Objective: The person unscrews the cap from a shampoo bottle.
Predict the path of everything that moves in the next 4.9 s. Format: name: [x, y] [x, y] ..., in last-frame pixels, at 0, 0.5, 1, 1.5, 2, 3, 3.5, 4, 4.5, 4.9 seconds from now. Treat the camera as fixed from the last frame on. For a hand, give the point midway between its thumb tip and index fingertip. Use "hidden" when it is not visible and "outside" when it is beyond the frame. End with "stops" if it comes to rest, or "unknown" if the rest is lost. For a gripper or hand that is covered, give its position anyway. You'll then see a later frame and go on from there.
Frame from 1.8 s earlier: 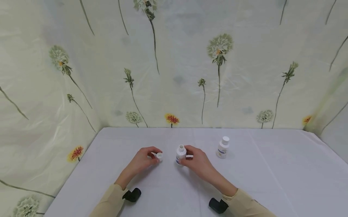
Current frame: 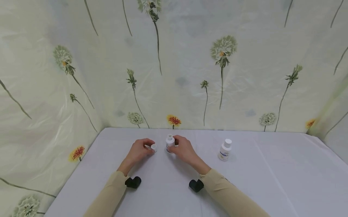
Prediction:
left hand: [162, 147] [162, 147] [160, 147] [158, 147] [161, 150] [176, 155] [184, 158] [192, 158] [199, 158] [202, 157]
right hand: [175, 142] [175, 143] [177, 143] [184, 145] [189, 149] [200, 159] [207, 163] [213, 166] [222, 166] [225, 165]

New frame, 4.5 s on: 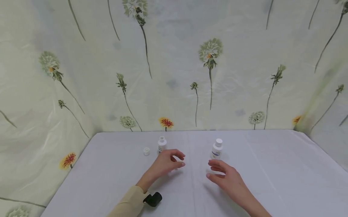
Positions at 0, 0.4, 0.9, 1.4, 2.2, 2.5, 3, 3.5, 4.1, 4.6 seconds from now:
left hand: [191, 158] [194, 157] [195, 155] [199, 155] [200, 154] [202, 152] [207, 148] [210, 146] [215, 144] [217, 143]
right hand: [213, 165] [216, 164] [222, 160] [226, 158] [227, 153] [227, 152] [226, 151] stops

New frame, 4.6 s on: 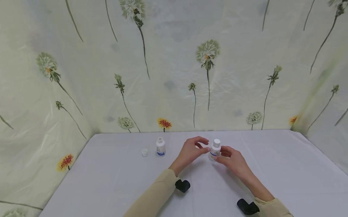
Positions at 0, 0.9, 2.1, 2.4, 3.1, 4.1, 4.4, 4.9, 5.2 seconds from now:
small white bottle with blue label: [215, 151] [215, 151] [214, 152] [213, 151] [209, 150] [199, 154] [197, 155] [192, 158] [190, 161]
white screw cap: [216, 142] [217, 143] [216, 143] [215, 143] [210, 142] [200, 146] [198, 147] [192, 150] [190, 152]
left hand: [215, 144] [221, 142] [221, 141] [221, 141] [216, 141] [207, 145] [204, 145] [199, 148] [197, 150]
right hand: [222, 151] [219, 150] [218, 150] [217, 149] [212, 149] [203, 154] [200, 154] [195, 157] [194, 159]

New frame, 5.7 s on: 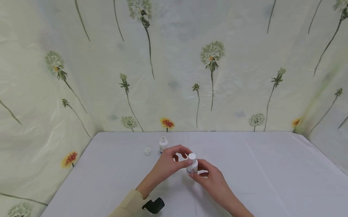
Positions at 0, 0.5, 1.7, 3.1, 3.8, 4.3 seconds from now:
small white bottle with blue label: [192, 166] [193, 172] [194, 173] [196, 172] stops
white screw cap: [192, 157] [192, 162] [190, 164] [188, 164] stops
left hand: [199, 155] [199, 160] [200, 162] [198, 161] [197, 163] [196, 163]
right hand: [195, 165] [196, 170] [197, 172] [199, 170] stops

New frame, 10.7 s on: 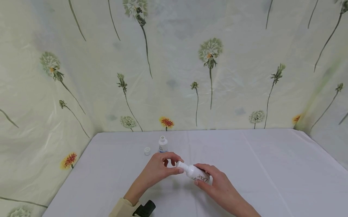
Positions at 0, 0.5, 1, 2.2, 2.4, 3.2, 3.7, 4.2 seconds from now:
small white bottle with blue label: [198, 174] [199, 173] [199, 171] [200, 167] [200, 167] [202, 169] [203, 167] [207, 163]
right hand: [200, 172] [201, 171] [202, 169] [203, 165] [203, 166] [204, 167] [205, 166] [209, 162]

